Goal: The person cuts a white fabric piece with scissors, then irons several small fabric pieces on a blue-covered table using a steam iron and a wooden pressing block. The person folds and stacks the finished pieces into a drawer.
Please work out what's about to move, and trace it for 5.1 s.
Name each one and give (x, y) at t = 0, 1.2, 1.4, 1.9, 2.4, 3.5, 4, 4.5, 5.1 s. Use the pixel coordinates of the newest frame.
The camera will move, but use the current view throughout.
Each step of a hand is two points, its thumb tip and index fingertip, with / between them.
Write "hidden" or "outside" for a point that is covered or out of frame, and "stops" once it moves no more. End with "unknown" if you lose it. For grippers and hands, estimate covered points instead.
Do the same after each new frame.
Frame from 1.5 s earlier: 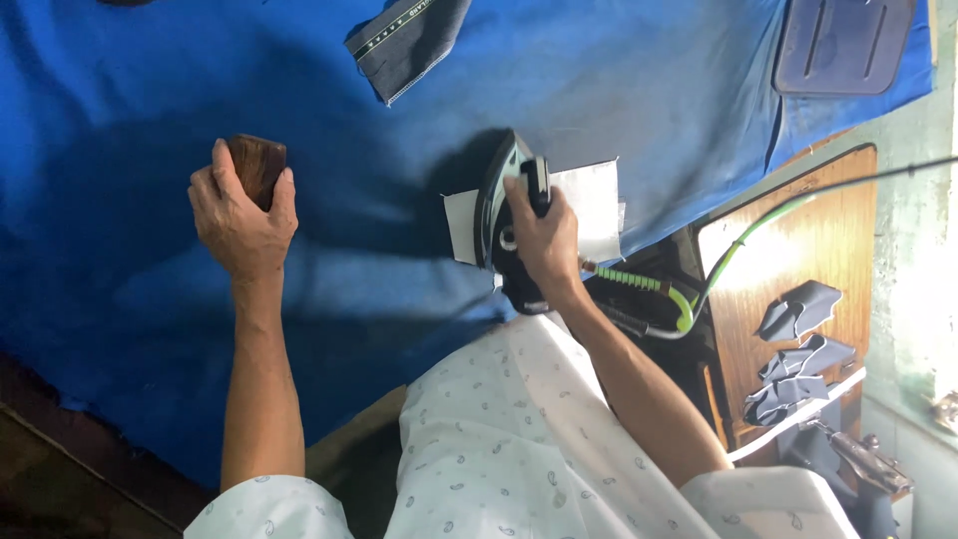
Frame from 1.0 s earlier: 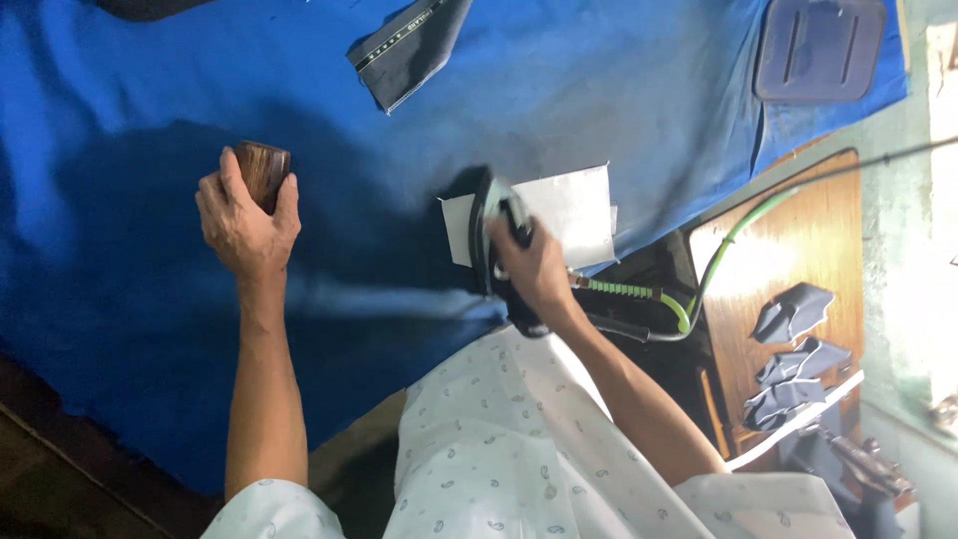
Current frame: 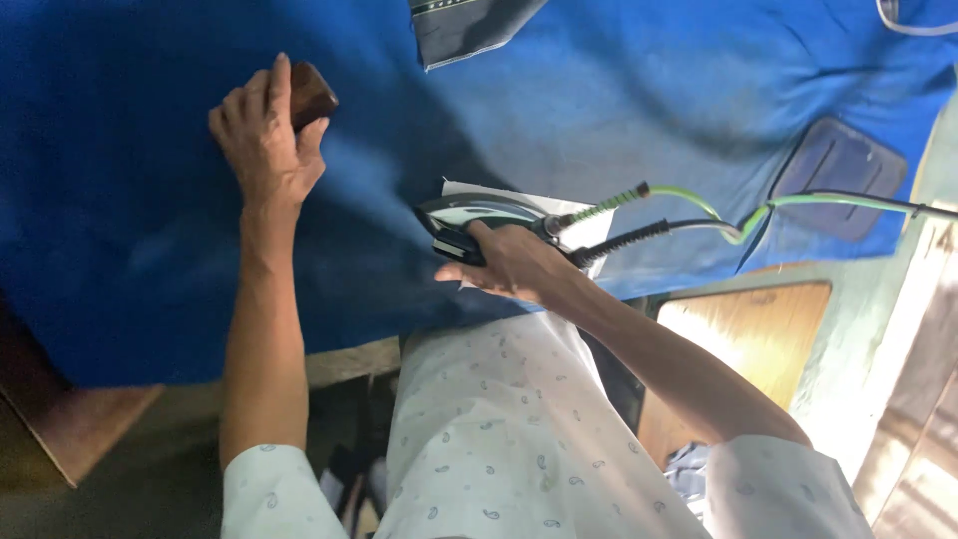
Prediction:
steam iron: (491, 228) (458, 219) (478, 226) (555, 248) (460, 213) (574, 256) (498, 221) (461, 216) (609, 273)
wooden pressing block: (296, 102) (294, 159) (316, 166) (322, 164) (309, 162) (492, 228) (356, 190) (329, 189) (526, 235)
left hand: (322, 121)/(279, 60) (345, 152)/(293, 112) (350, 154)/(298, 116) (354, 158)/(302, 123) (354, 159)/(301, 122) (476, 226)/(479, 183) (381, 188)/(341, 151) (379, 195)/(339, 148) (503, 243)/(510, 201)
right hand: (442, 276)/(485, 255) (424, 257)/(462, 250) (433, 261)/(464, 254) (523, 290)/(564, 283) (408, 251)/(458, 247) (532, 297)/(563, 292) (449, 267)/(489, 264) (414, 255)/(451, 254) (575, 324)/(596, 308)

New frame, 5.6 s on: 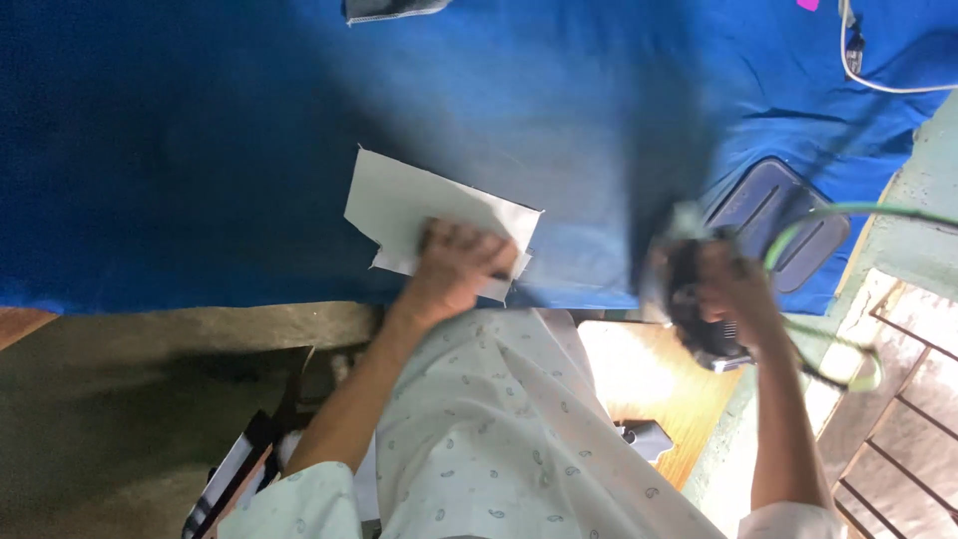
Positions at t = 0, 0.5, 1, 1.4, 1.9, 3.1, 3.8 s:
steam iron: (695, 292) (768, 259) stops
wooden pressing block: (461, 246) (206, 35) stops
white pressing cloth: (427, 210) (427, 210) (431, 210) (309, 128) (78, 44) (145, 49) (145, 49)
dark fabric piece with striped edge: (394, 9) (394, 9) (394, 9) (394, 9) (394, 9) (386, 104) (454, 181)
dark fabric piece with grey fused strip: hidden hidden (507, 287) (467, 246) (444, 246) (648, 430) hidden
left hand: (485, 271)/(513, 245) (403, 192)/(404, 156) (475, 273)/(477, 273) (193, 97)/(187, 92) (194, 73)/(193, 56) (417, 146)/(414, 100) (371, 124)/(368, 89)
right hand: (713, 253)/(699, 263) (862, 218)/(828, 245) (521, 263)/(568, 260) (515, 262)/(562, 262) (437, 273)/(458, 242) (535, 214)/(554, 194) (642, 120)/(643, 111)

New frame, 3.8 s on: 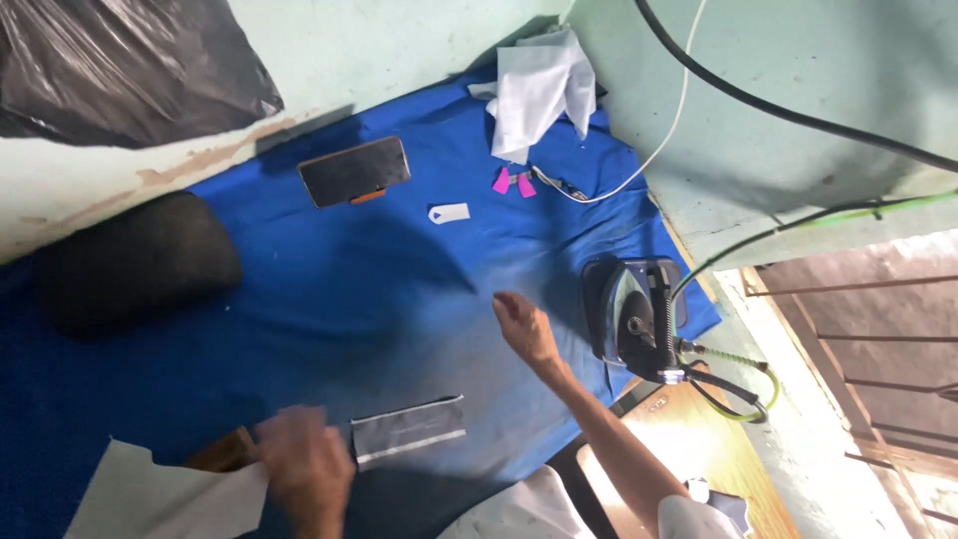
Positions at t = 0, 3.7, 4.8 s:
steam iron: (641, 317) (389, 470) (410, 460)
right hand: (496, 307)/(495, 298) (346, 489)/(349, 463) outside

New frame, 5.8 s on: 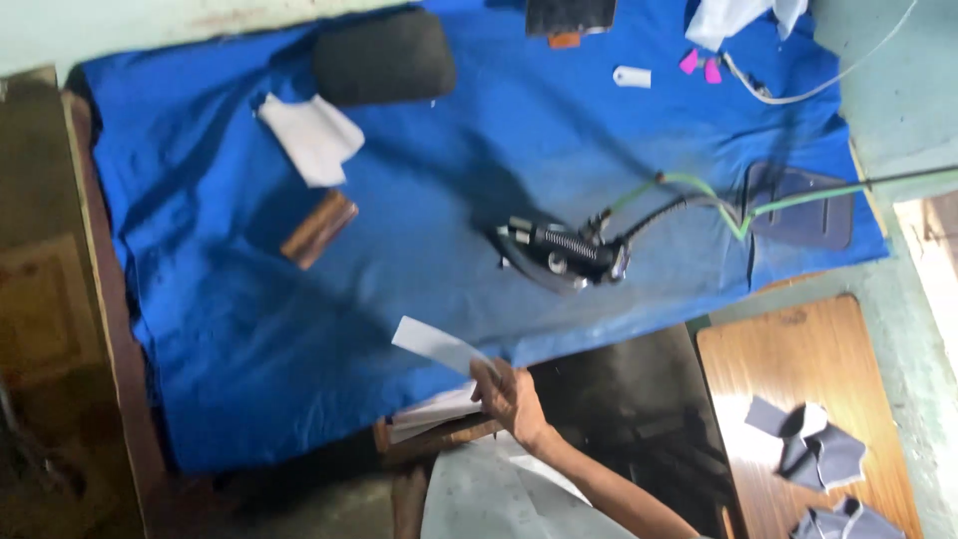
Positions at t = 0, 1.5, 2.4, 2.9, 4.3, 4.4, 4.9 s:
steam iron: (557, 255) (509, 209) (590, 253) (539, 213) (482, 199) (479, 202) (557, 235)
white interfacing strip: (442, 346) (540, 357) (479, 352) (514, 290) (557, 284) (593, 285) (586, 292)
right hand: (473, 368)/(471, 388) (473, 222)/(509, 214) (573, 271)/(599, 255) (508, 224)/(537, 218) (448, 225)/(476, 216) (444, 231)/(473, 221) (536, 247)/(562, 238)

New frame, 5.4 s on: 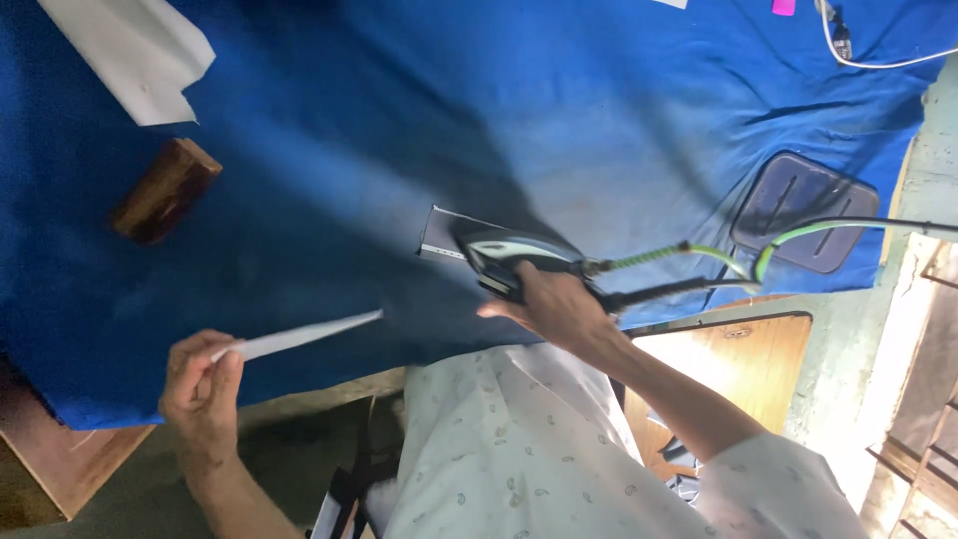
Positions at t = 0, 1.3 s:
steam iron: (524, 266) (706, 213)
white interfacing strip: (299, 334) (495, 264)
left hand: (234, 354)/(243, 353) (450, 246)/(445, 254)
right hand: (484, 314)/(530, 294) (540, 271)/(539, 271)

